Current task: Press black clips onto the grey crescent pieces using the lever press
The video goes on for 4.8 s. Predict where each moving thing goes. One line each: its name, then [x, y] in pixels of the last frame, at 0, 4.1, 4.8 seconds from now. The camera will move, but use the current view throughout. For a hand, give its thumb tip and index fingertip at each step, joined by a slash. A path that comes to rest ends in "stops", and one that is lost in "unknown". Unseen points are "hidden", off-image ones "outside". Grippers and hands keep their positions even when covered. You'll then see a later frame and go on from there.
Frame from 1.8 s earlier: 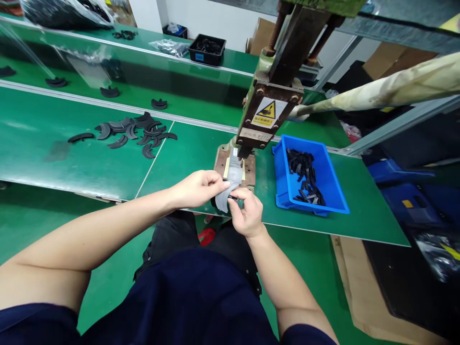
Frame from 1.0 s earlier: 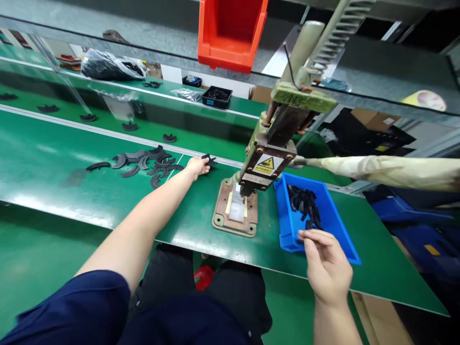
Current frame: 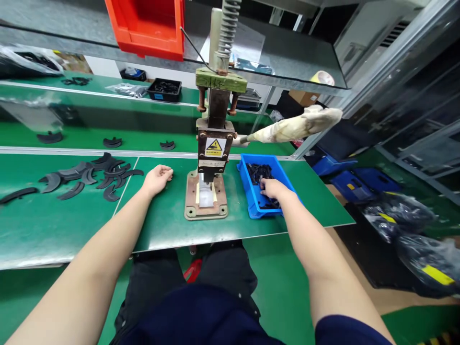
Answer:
tape-wrapped press lever: [291, 128] hidden [239, 176]
left hand: [174, 171]/[171, 170] [200, 188]/[203, 187] [154, 185]/[153, 180]

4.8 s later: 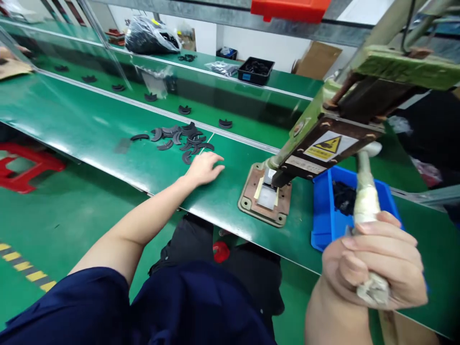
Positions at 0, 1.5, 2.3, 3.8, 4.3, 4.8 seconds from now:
tape-wrapped press lever: [367, 206] [378, 212] [378, 210] [372, 205] stops
grey crescent piece: [187, 157] [247, 179] [264, 188] [269, 191] stops
grey crescent piece: [206, 146] [206, 146] [206, 146] [211, 146] [239, 171] [250, 167]
left hand: [222, 167]/[222, 161] [253, 177]/[244, 178] [274, 182]/[261, 183] [213, 151]/[214, 148] [246, 178]/[245, 172] [259, 174]/[250, 175]
right hand: [347, 255]/[348, 258] [360, 262]/[346, 260] [356, 262]/[346, 261] [353, 257]/[346, 259] [348, 257]/[347, 259] [348, 256]/[349, 259]

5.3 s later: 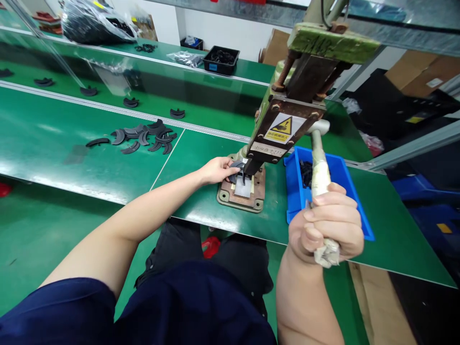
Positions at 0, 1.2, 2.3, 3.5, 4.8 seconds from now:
tape-wrapped press lever: [321, 177] outside stops
black clip: [244, 176] [238, 179] [236, 196] [211, 120] [211, 120]
grey crescent piece: [244, 179] [237, 185] [232, 206] [210, 123] [210, 123]
grey crescent piece: [236, 167] [230, 176] [229, 201] [211, 122] [211, 122]
left hand: [242, 170]/[232, 171] [237, 176]/[224, 180] [236, 202]/[223, 205] [221, 133]/[219, 135] [219, 174]/[215, 172]
right hand: [307, 226]/[310, 230] [335, 178]/[369, 159] [236, 210]/[236, 208] [297, 231]/[295, 225] [314, 185]/[321, 180]

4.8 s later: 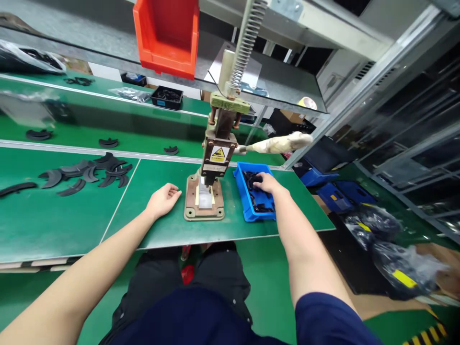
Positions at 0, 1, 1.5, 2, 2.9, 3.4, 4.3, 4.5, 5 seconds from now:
tape-wrapped press lever: [279, 145] [279, 145] [279, 145] [279, 145] [279, 145] [279, 145] [279, 145] [281, 143] [244, 179]
black clip: hidden hidden [257, 195] [271, 186] [236, 212] [229, 210] [194, 187] [199, 184] [197, 184]
left hand: [181, 193]/[177, 192] [182, 196]/[180, 195] [183, 197]/[180, 197] [182, 197]/[178, 197] [198, 219]/[195, 214] [209, 230]/[216, 224] [191, 194]/[193, 193] [198, 190]/[201, 190] [199, 190]/[203, 191]
right hand: [253, 186]/[257, 182] [250, 202]/[254, 198] [254, 201]/[260, 196] [267, 186]/[271, 183] [227, 219]/[224, 223] [221, 222]/[218, 225] [273, 164]/[273, 151] [313, 127]/[283, 119] [243, 208]/[247, 214]

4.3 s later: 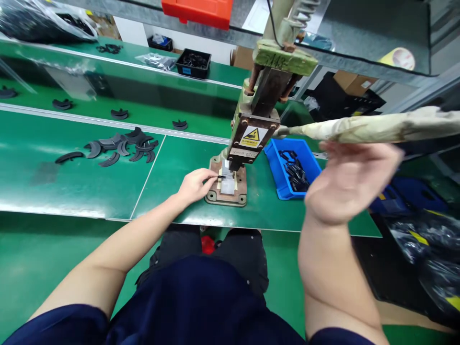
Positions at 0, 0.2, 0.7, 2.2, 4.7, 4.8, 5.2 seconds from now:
tape-wrapped press lever: [374, 128] [371, 130] [283, 173] [284, 172] hidden hidden [284, 172]
grey crescent piece: [151, 156] [151, 156] [151, 156] [143, 162] [227, 176] stops
grey crescent piece: [70, 156] [70, 156] [70, 156] [70, 156] [75, 152] [72, 151] [104, 175]
left hand: [215, 180]/[217, 179] [222, 176]/[225, 176] [224, 176]/[228, 177] [156, 168]/[140, 171] [73, 150]/[72, 151] [79, 153]/[78, 154] [114, 170]/[109, 176]
right hand: [343, 162]/[345, 141] outside/[417, 81] [278, 211]/[281, 218] [276, 212]/[277, 217] unknown

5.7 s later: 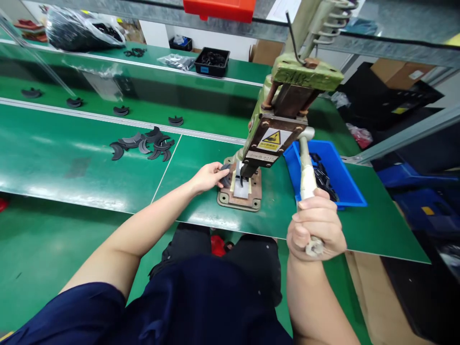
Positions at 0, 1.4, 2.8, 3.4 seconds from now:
tape-wrapped press lever: [308, 180] [308, 180] hidden [397, 133]
black clip: [241, 178] [241, 178] [238, 177] [238, 195]
grey crescent piece: [241, 181] [241, 181] [238, 180] [233, 204]
grey crescent piece: [226, 174] [233, 174] [229, 177] [223, 199]
left hand: [233, 171]/[225, 174] [241, 171]/[232, 174] [237, 172]/[230, 178] [230, 196]/[223, 196]

